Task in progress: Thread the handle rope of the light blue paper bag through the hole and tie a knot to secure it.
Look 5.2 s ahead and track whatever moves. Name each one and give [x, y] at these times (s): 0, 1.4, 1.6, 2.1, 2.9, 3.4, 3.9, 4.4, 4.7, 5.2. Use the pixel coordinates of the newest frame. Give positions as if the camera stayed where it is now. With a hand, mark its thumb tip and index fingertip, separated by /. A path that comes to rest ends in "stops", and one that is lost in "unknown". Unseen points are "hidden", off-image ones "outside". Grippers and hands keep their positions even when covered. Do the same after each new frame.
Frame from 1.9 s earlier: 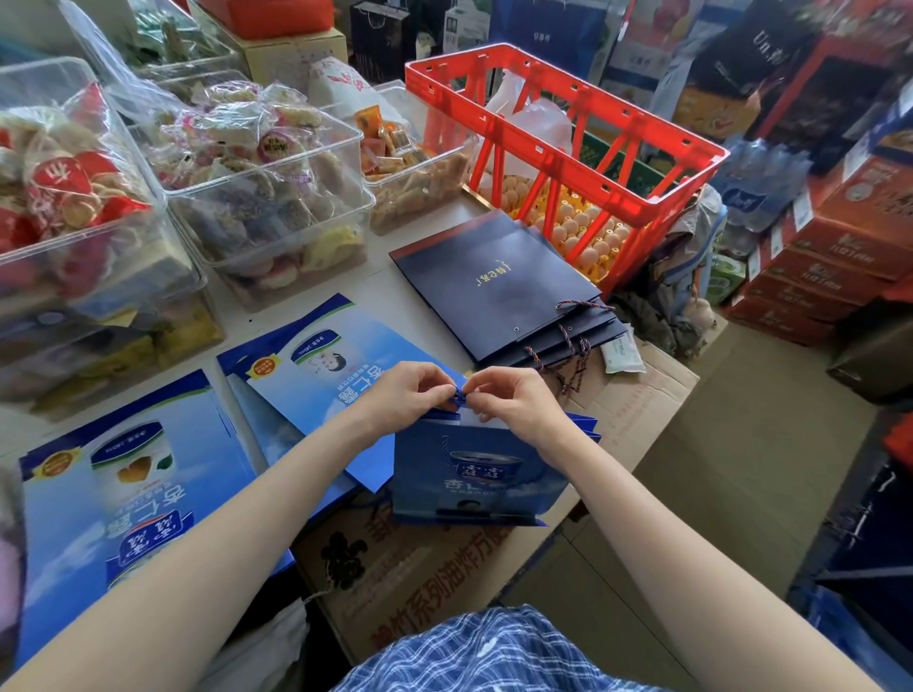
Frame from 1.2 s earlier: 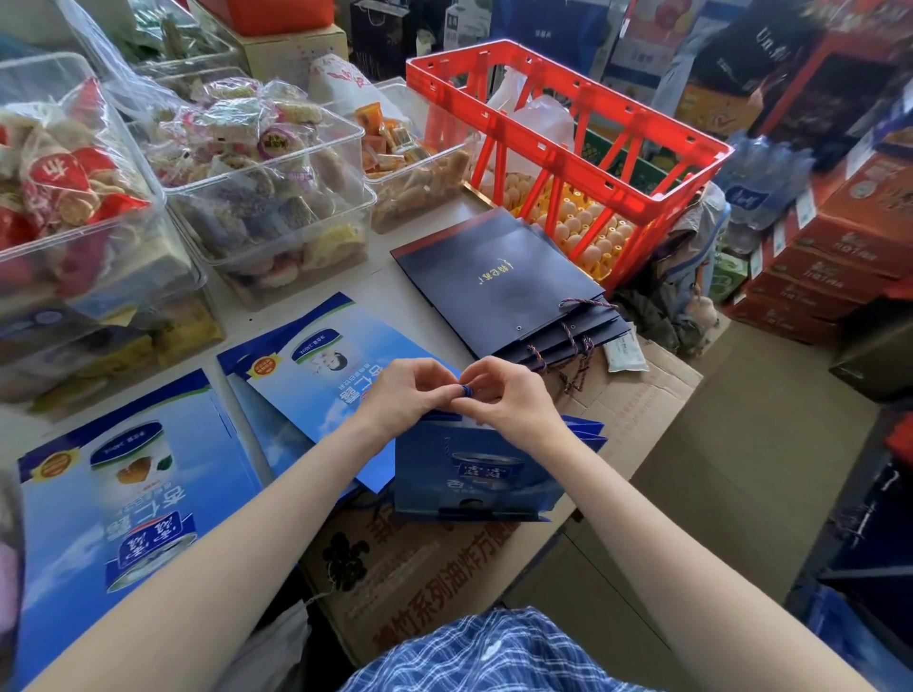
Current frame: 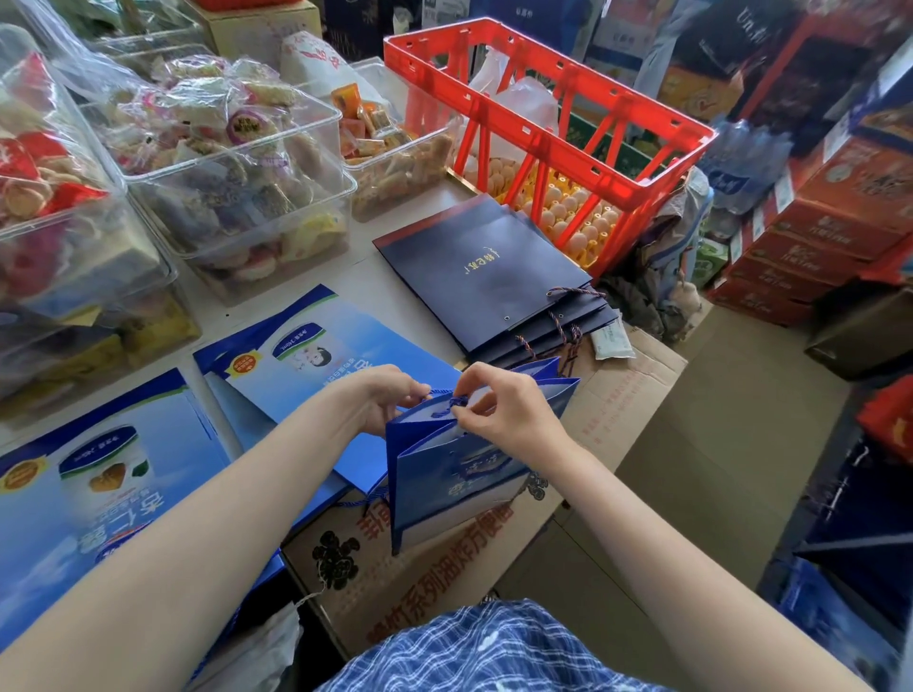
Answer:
light blue paper bag with rope handles: [471, 459] [471, 450] [470, 439] [481, 434] [482, 454] [458, 461] [459, 456] [466, 449] [455, 444] [464, 448]
left hand: [431, 389]/[433, 404] [436, 351]/[434, 354] [426, 346]/[425, 349] [416, 338]/[418, 344] [482, 366]/[482, 362] [424, 411]/[428, 405] [424, 399]/[427, 393] [444, 353]/[452, 402] [444, 350]/[446, 399] [438, 368]/[436, 369]
right hand: [454, 408]/[457, 397] [475, 400]/[463, 390] [536, 385]/[537, 382] [549, 382]/[553, 375] [535, 399]/[543, 378] [476, 439]/[471, 433] [464, 450]/[459, 455] [470, 363]/[466, 364] [453, 361]/[448, 355] [448, 376]/[440, 373]

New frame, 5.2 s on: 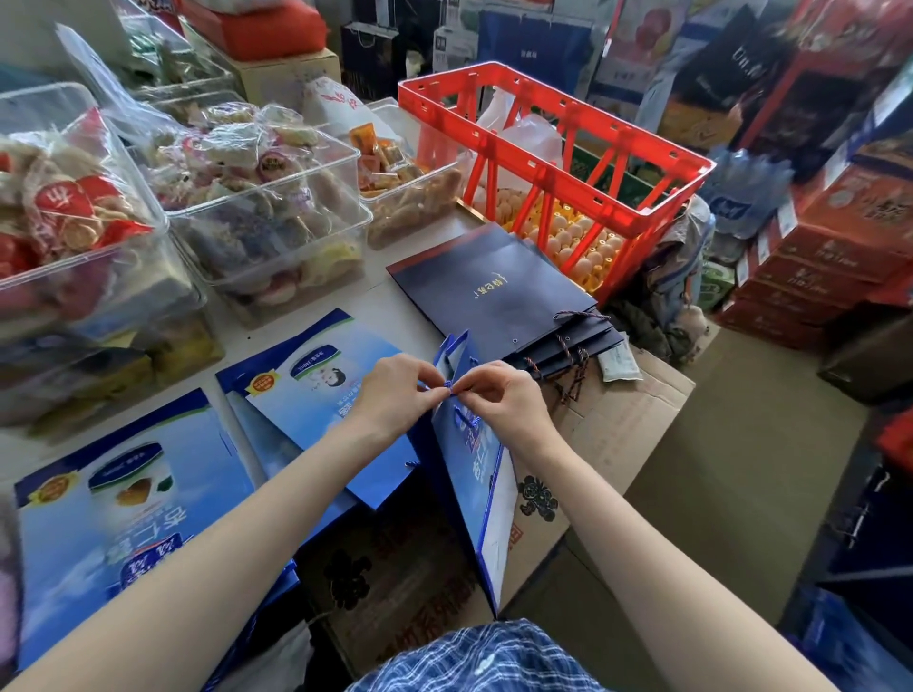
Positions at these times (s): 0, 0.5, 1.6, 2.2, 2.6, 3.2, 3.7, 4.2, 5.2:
light blue paper bag with rope handles: [474, 464] [465, 445] [463, 447] [461, 444] [456, 444] [458, 443] [466, 441] [472, 461] [474, 492]
left hand: [449, 388]/[447, 389] [437, 389]/[437, 387] [436, 384]/[437, 382] [431, 377]/[429, 380] [429, 379]/[428, 380] [422, 385]/[418, 387] [432, 386]/[431, 383] [467, 446]/[438, 458] [519, 435]/[517, 433]
right hand: [458, 395]/[451, 392] [446, 389]/[445, 377] [460, 378]/[442, 378] [468, 375]/[464, 373] [430, 399]/[443, 403] [455, 401]/[464, 419] [474, 404]/[481, 418] [544, 398]/[537, 398] [543, 448]/[535, 453]

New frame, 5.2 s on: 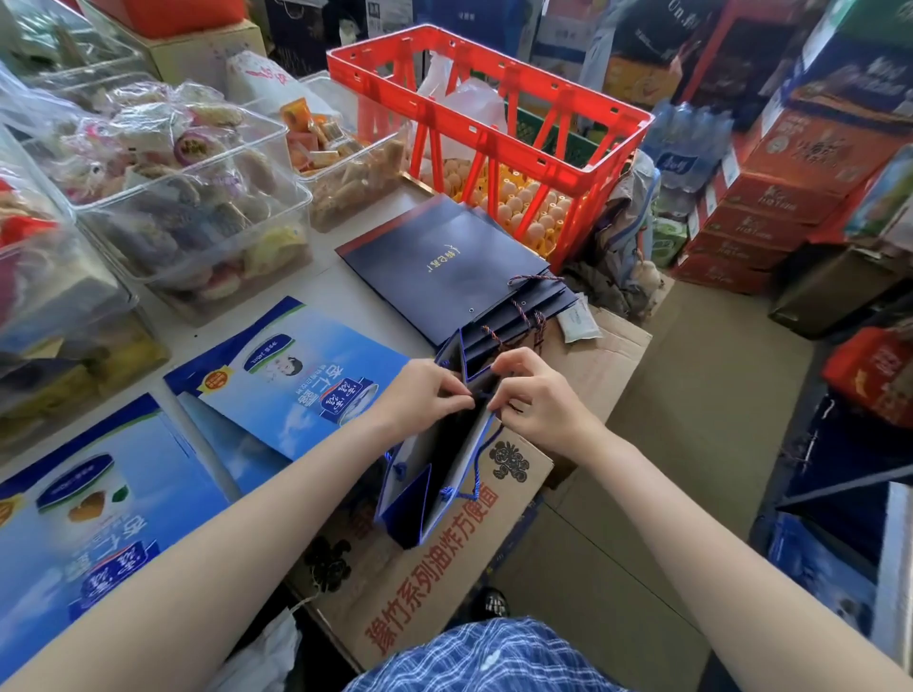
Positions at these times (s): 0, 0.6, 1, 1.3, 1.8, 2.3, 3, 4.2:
left hand: [474, 398]/[473, 397] [469, 362]/[480, 402] [472, 390]/[462, 398] [467, 381]/[459, 384] [460, 377]/[454, 378] [454, 368]/[451, 372] [454, 372]/[453, 371] [455, 376]/[449, 376]
right hand: [499, 408]/[491, 414] [476, 378]/[470, 370] [468, 401]/[461, 390] [471, 384]/[476, 376] [470, 377]/[466, 370] [472, 373]/[465, 370] [465, 369]/[459, 366] [461, 373]/[449, 366]

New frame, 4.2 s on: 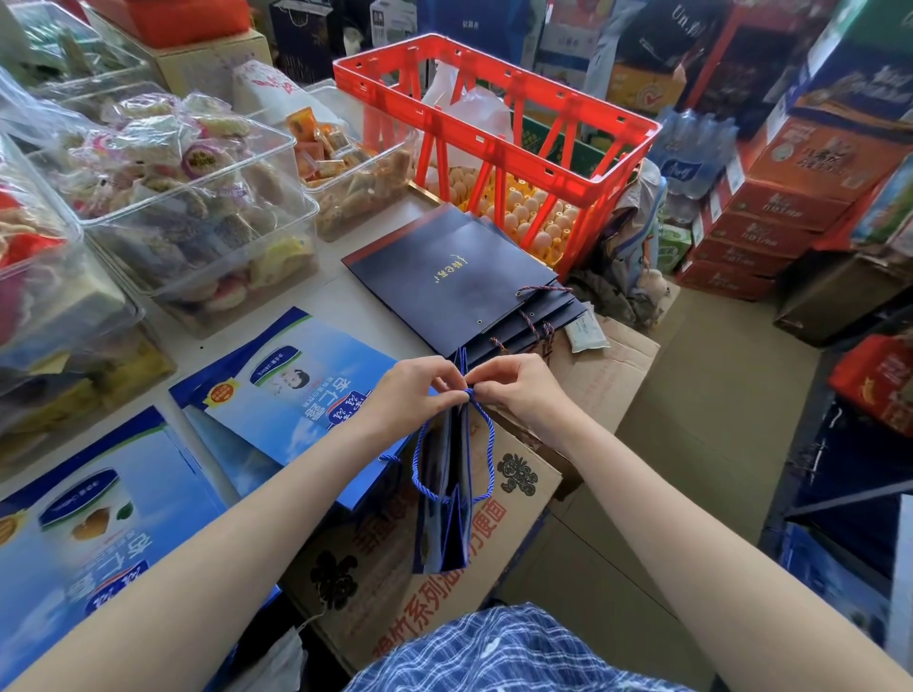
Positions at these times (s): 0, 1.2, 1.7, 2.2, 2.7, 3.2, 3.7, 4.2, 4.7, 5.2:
light blue paper bag with rope handles: [448, 471] [415, 470] [396, 472] [417, 456] [440, 463] [434, 447] [442, 465] [465, 486] [541, 416] [612, 390]
left hand: [467, 394]/[461, 394] [419, 383]/[412, 388] [410, 383]/[415, 360] [414, 397]/[420, 384] [433, 397]/[431, 396] [427, 402]/[435, 404] [411, 468]/[438, 388] [468, 419]/[479, 373] [484, 476]/[487, 460] [536, 503]/[505, 464]
right hand: [474, 391]/[462, 384] [427, 398]/[429, 390] [438, 380]/[444, 393] [473, 369]/[470, 387] [454, 402]/[450, 396] [453, 430]/[446, 386] [456, 481]/[450, 390] [468, 454]/[467, 397] [651, 392]/[639, 395] [713, 403]/[716, 381]

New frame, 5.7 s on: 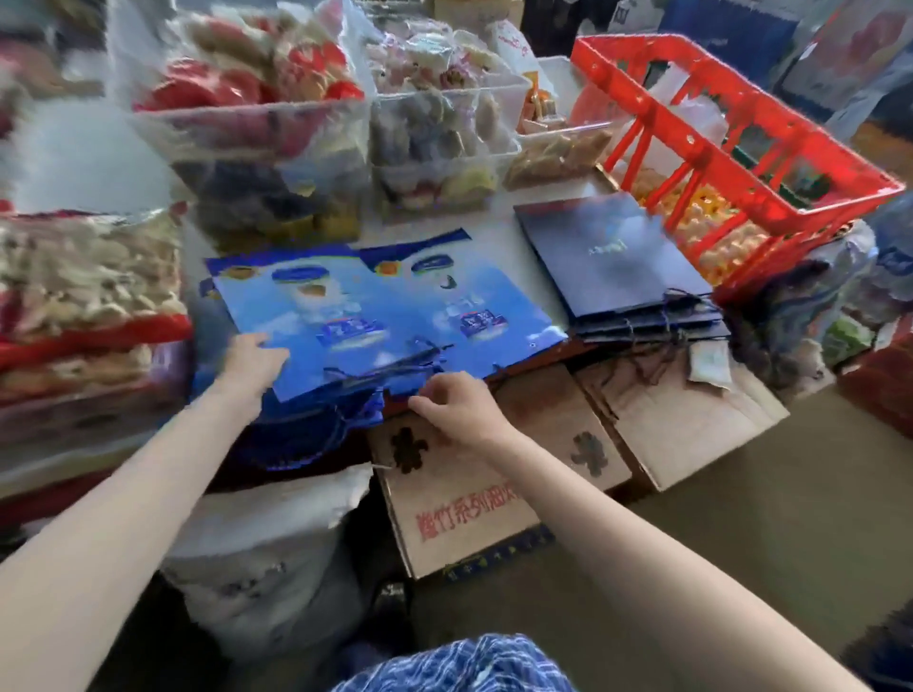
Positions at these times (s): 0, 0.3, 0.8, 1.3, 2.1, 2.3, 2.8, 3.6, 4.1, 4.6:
light blue paper bag with rope handles: [325, 317] [269, 317] [233, 318] [239, 328] [270, 323] [323, 301] stops
light blue paper bag with rope handles: [464, 304] [464, 304] [464, 304] [464, 304] [464, 304] [464, 304] [457, 307] [465, 302] [469, 330] [485, 332]
left hand: [297, 354]/[291, 354] [259, 408]/[233, 391] [256, 385]/[227, 383] [271, 417]/[219, 387] [245, 405]/[237, 388] [321, 378]/[316, 363] [438, 378]/[434, 364] [491, 342]/[487, 339] [503, 380]/[501, 375] [537, 382]/[532, 374]
right hand: [411, 393]/[421, 398] [361, 371]/[368, 350] [310, 372]/[351, 356] [311, 405]/[339, 370] [358, 379]/[358, 365] [441, 354]/[437, 351] [528, 349]/[546, 333] [492, 360]/[489, 370] [631, 315]/[622, 308] [551, 367]/[551, 379]

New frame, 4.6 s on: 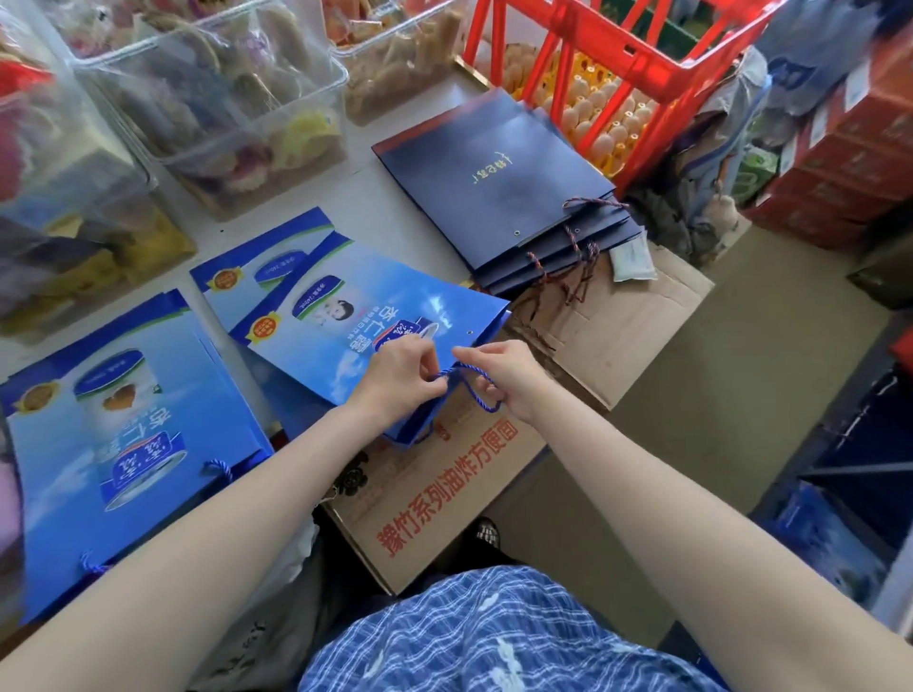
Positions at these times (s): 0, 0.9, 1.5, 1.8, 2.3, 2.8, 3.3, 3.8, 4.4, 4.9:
light blue paper bag with rope handles: [374, 331] [541, 372] [498, 406] [495, 418] [492, 400] [477, 409] [464, 399] [460, 403] [462, 400] [461, 407]
left hand: [444, 380]/[432, 379] [558, 238]/[553, 224] [463, 322]/[460, 318] [464, 316]/[464, 316] [482, 319]/[480, 319] [478, 354]/[473, 342] [468, 355]/[467, 341] [467, 359]/[459, 348] [443, 348]/[440, 339] [390, 325]/[389, 321]
right hand: [455, 357]/[461, 367] [615, 222]/[603, 216] [495, 338]/[494, 334] [480, 343]/[474, 334] [487, 328]/[503, 309] [491, 337]/[487, 328] [477, 339]/[463, 343] [467, 343]/[466, 349] [494, 298]/[493, 302] [486, 353]/[480, 346]

